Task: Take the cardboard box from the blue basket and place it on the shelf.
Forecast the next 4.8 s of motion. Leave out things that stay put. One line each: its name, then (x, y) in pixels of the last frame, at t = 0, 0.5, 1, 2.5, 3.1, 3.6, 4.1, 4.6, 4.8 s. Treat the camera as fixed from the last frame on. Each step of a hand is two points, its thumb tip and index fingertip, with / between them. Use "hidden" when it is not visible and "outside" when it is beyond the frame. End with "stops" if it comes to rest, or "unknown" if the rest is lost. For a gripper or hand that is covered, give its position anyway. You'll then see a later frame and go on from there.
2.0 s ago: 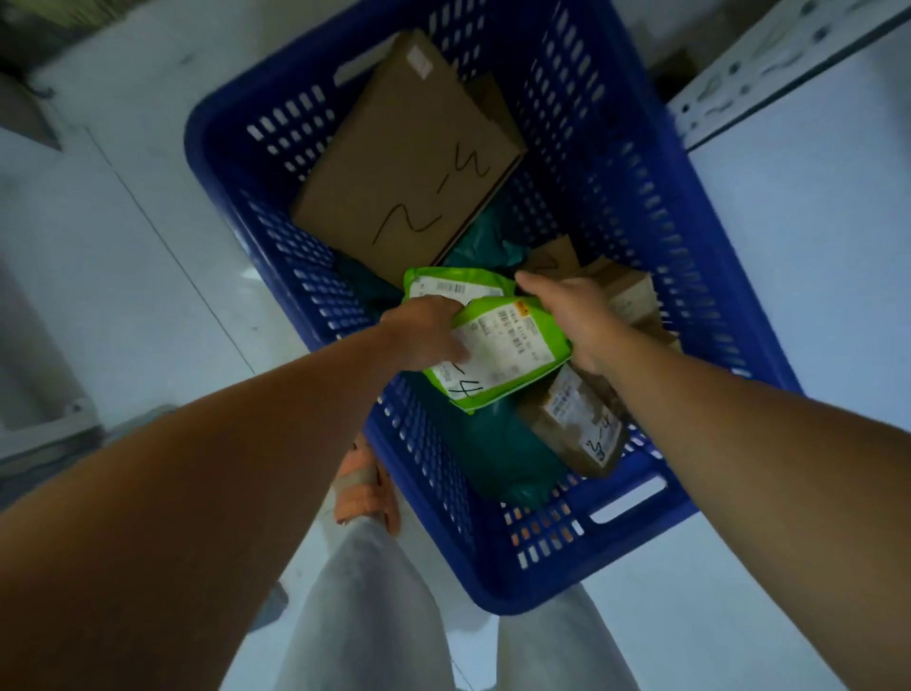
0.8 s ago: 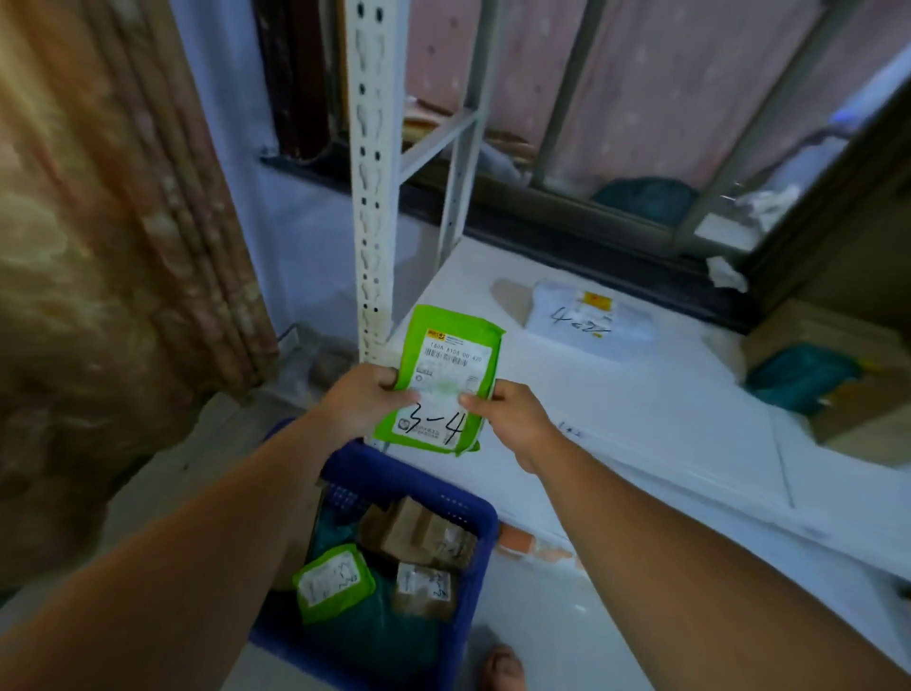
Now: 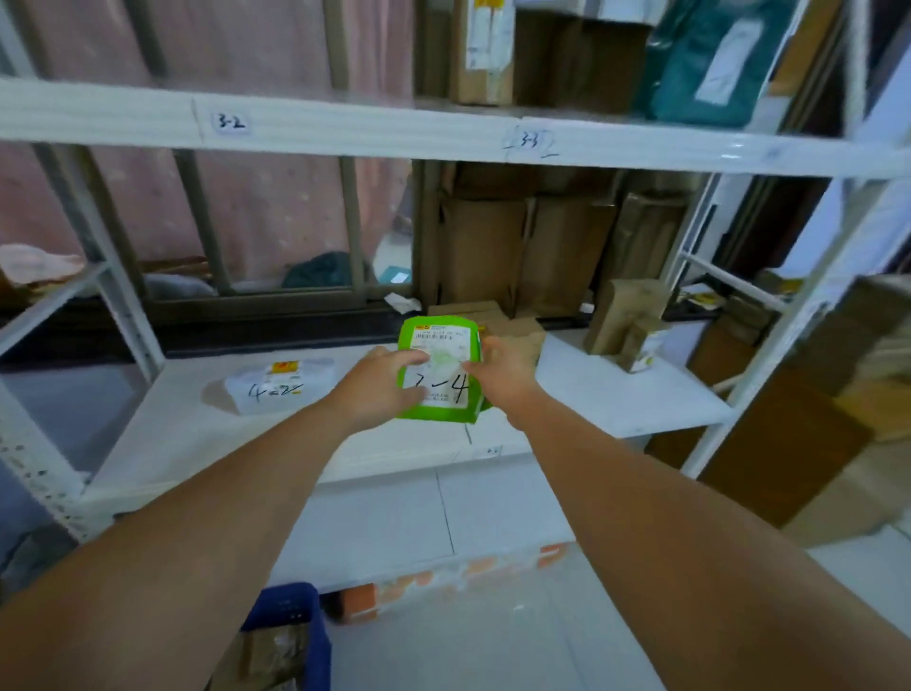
green mailer marked 3-4: (440, 369) (527, 231) (571, 53) (730, 75) (739, 77) stops
left hand: (430, 390)/(427, 353) (545, 288)/(536, 211) (562, 134)/(569, 45) (747, 102)/(735, 97) (493, 103)/(482, 105) unknown
right hand: (459, 363)/(470, 345) (568, 237)/(562, 203) (590, 98)/(610, 21) (755, 64)/(781, 18) (511, 84)/(498, 92) (89, 253)/(74, 251) (52, 541)/(43, 550) (201, 689)/(187, 683) outside

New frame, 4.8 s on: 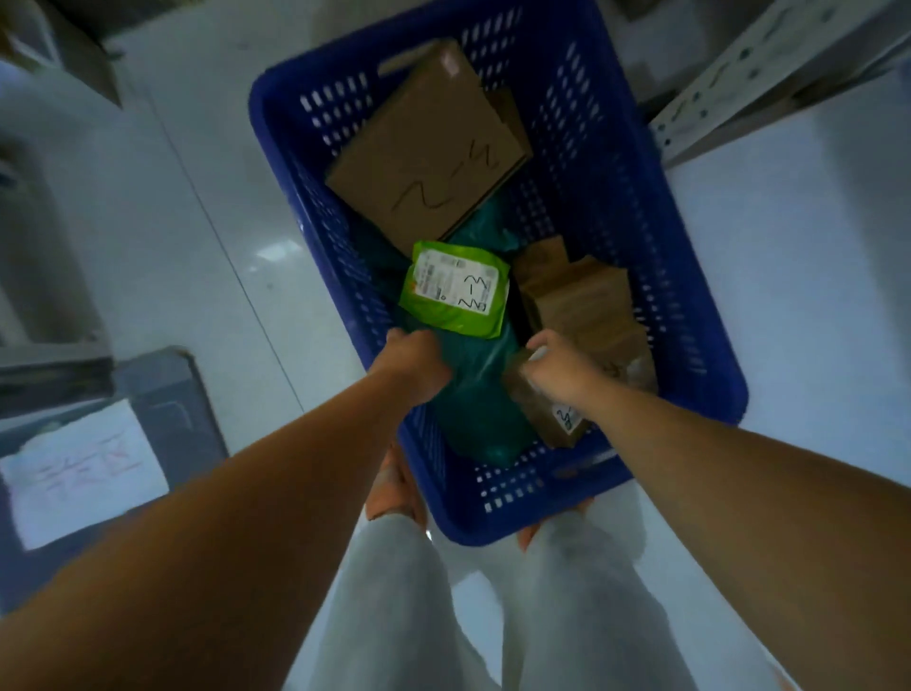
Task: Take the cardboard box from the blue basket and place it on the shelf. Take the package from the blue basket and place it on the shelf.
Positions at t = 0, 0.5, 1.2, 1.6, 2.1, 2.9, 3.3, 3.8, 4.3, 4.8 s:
green mailer marked 3-3: (455, 288) (455, 288) (469, 300) (569, 276) hidden hidden hidden hidden hidden hidden
left hand: (439, 364)/(432, 354) (442, 351)/(424, 333) (444, 304)/(428, 285) (527, 286)/(526, 248) unknown
right hand: (523, 360)/(527, 347) (496, 327)/(496, 301) (489, 308)/(508, 305) (547, 238)/(594, 230) unknown

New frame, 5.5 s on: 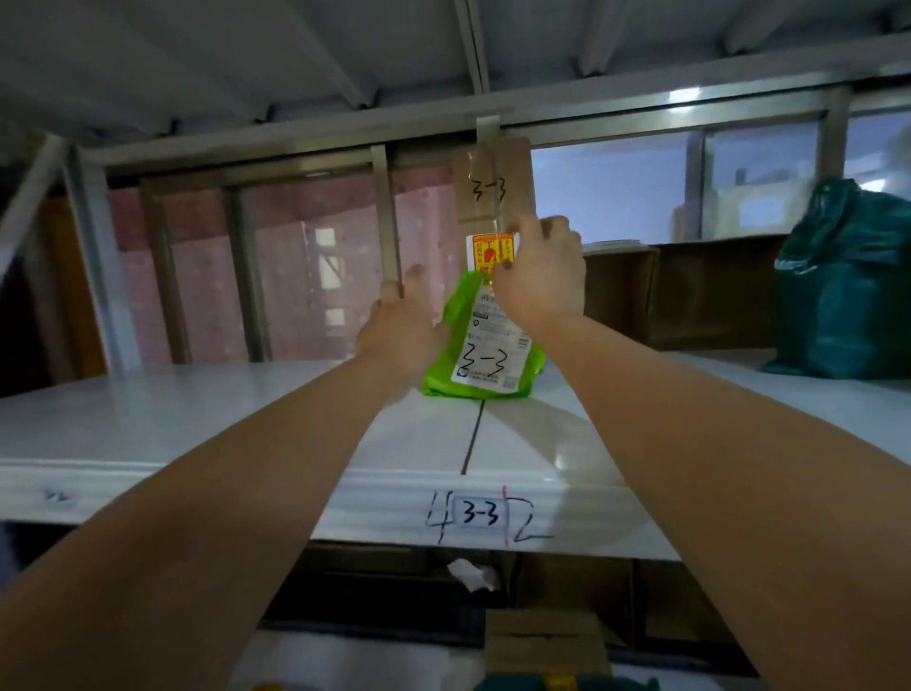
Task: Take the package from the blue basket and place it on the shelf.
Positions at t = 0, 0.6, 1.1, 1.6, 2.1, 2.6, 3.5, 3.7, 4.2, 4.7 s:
left hand: (447, 322)/(420, 266) (114, 403)/(112, 406) unknown
right hand: (506, 260)/(513, 223) (128, 394)/(140, 397) outside outside outside outside outside outside outside outside

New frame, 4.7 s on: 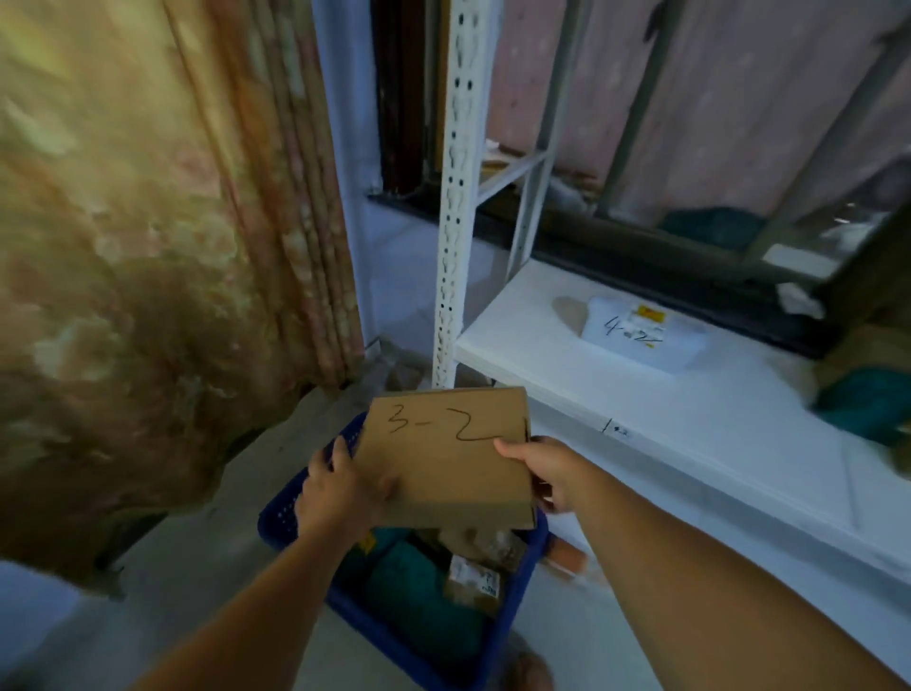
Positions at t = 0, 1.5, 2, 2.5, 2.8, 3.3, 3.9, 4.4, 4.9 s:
large flat cardboard box marked 3-2: (444, 456) outside outside outside outside outside outside stops
left hand: (394, 464)/(332, 431) outside outside outside outside outside outside outside (315, 340)/(302, 346)
right hand: (492, 444)/(502, 455) outside outside outside outside outside outside outside (395, 321)/(405, 330)

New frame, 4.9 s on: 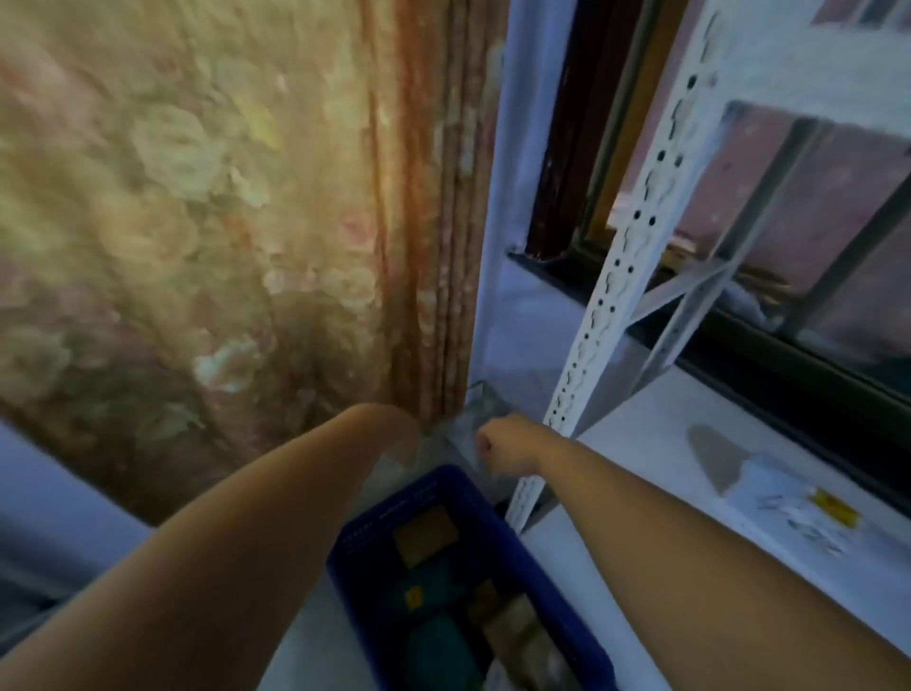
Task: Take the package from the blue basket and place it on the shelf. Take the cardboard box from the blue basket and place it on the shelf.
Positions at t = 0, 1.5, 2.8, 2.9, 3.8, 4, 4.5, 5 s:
small cardboard box with white label marked 3-4: hidden outside (530, 583) (567, 580) outside hidden hidden hidden
left hand: (405, 459)/(393, 457) outside (505, 601)/(510, 561) (551, 617)/(561, 573) outside outside unknown
right hand: (491, 459)/(498, 475) outside (511, 608)/(563, 571) (544, 602)/(604, 576) outside unknown

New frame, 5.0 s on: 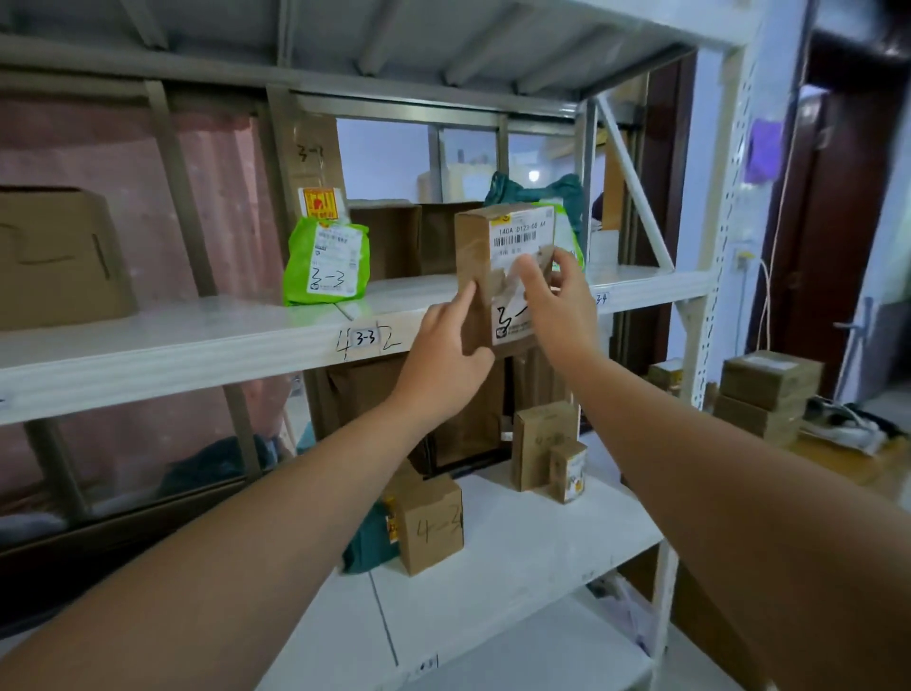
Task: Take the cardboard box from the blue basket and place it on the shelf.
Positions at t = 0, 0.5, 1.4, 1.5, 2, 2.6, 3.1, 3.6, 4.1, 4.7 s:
small cardboard box with white label marked 3-4: (507, 276) (611, 216) (625, 222) (623, 226) (616, 229) (621, 228) hidden hidden hidden hidden
left hand: (484, 343)/(469, 273) (583, 243)/(577, 205) (613, 244)/(611, 225) (610, 250)/(596, 217) (594, 254)/(593, 234) (489, 262)/(476, 260) (119, 355)/(91, 378) outside outside outside
right hand: (526, 255)/(530, 249) (612, 203)/(613, 203) (623, 207)/(620, 213) (609, 217)/(613, 218) (604, 223)/(623, 216) (494, 244)/(487, 244) (153, 347)/(141, 352) outside outside outside

